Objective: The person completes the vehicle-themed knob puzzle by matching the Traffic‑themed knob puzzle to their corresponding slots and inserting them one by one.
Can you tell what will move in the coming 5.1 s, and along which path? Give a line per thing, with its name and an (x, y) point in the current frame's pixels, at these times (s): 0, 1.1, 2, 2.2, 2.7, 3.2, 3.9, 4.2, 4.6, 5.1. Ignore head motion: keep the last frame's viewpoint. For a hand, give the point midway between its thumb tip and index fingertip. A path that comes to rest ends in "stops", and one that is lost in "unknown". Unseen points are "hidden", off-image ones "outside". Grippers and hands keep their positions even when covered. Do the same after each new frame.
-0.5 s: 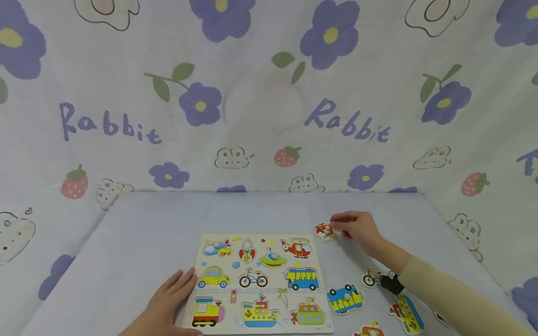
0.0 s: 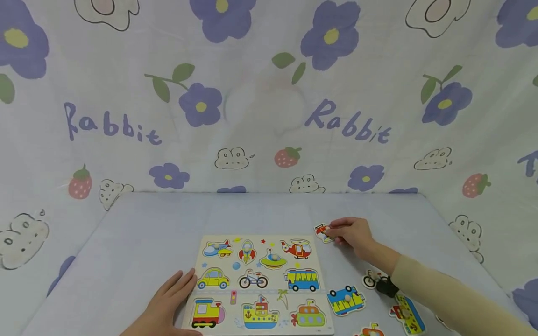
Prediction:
red helicopter puzzle piece: (327, 232) (322, 228) (319, 229) (318, 227) (299, 242) (294, 251) stops
right hand: (328, 221) (322, 222) (319, 221) (317, 220) (301, 231) (297, 241) stops

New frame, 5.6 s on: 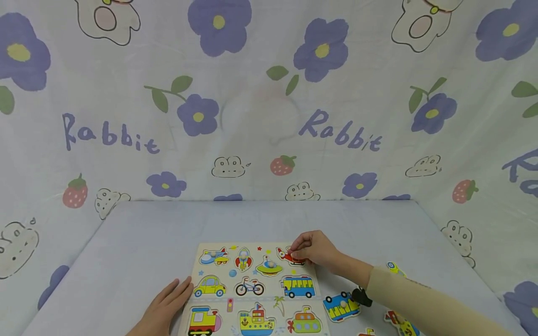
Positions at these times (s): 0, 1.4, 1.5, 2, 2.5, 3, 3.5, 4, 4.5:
right hand: (294, 244) (357, 235) (373, 235) (392, 246) (393, 256) (391, 262) stops

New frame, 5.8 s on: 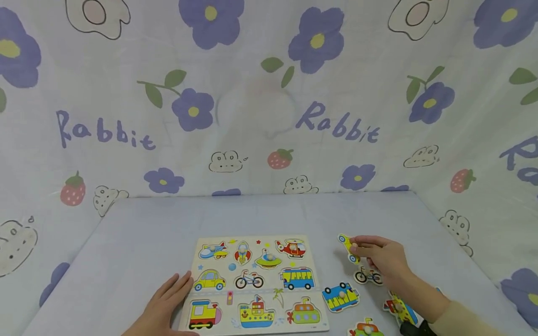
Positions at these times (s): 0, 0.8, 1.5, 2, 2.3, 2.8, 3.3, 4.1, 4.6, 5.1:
yellow car puzzle piece: (351, 248) (275, 251) (243, 260) (222, 268) (210, 277) stops
right hand: (347, 235) (279, 237) (248, 246) (229, 254) (221, 260) (219, 264) stops

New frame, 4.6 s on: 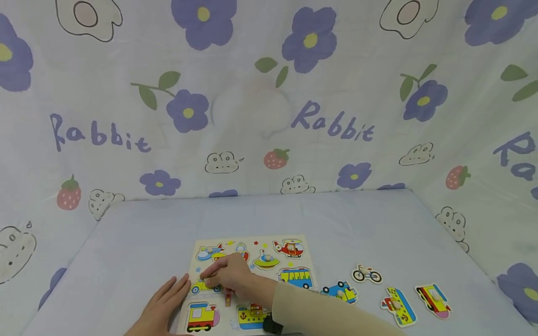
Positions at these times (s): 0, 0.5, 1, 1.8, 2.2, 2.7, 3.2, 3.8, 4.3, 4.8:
right hand: (214, 268) (214, 268) (215, 268) (319, 241) (351, 252) (358, 257) stops

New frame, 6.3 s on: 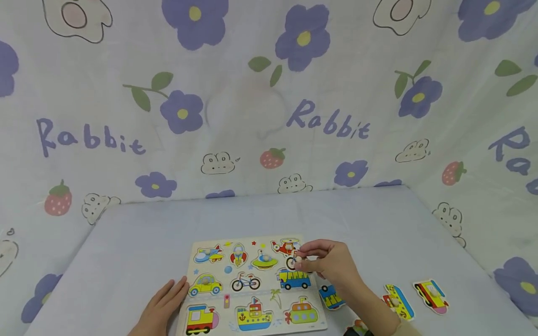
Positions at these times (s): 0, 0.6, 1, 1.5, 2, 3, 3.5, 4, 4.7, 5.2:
bicycle puzzle piece: (299, 262) (251, 284) (247, 286) (244, 283) stops
right hand: (298, 249) (255, 269) (251, 270) (249, 268) (248, 267) (249, 267) (248, 266) (250, 263) (275, 247) (286, 248)

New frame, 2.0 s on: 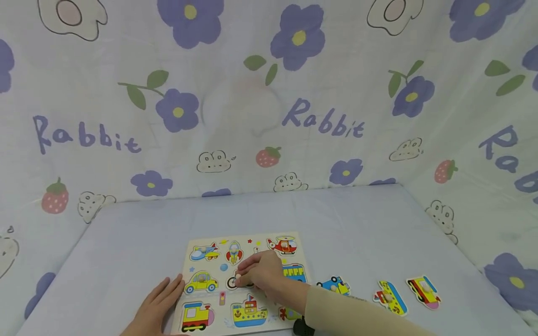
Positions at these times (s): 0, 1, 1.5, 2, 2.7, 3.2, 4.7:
right hand: (244, 265) (244, 264) (244, 264) (245, 261) (271, 245) (281, 245) (330, 276)

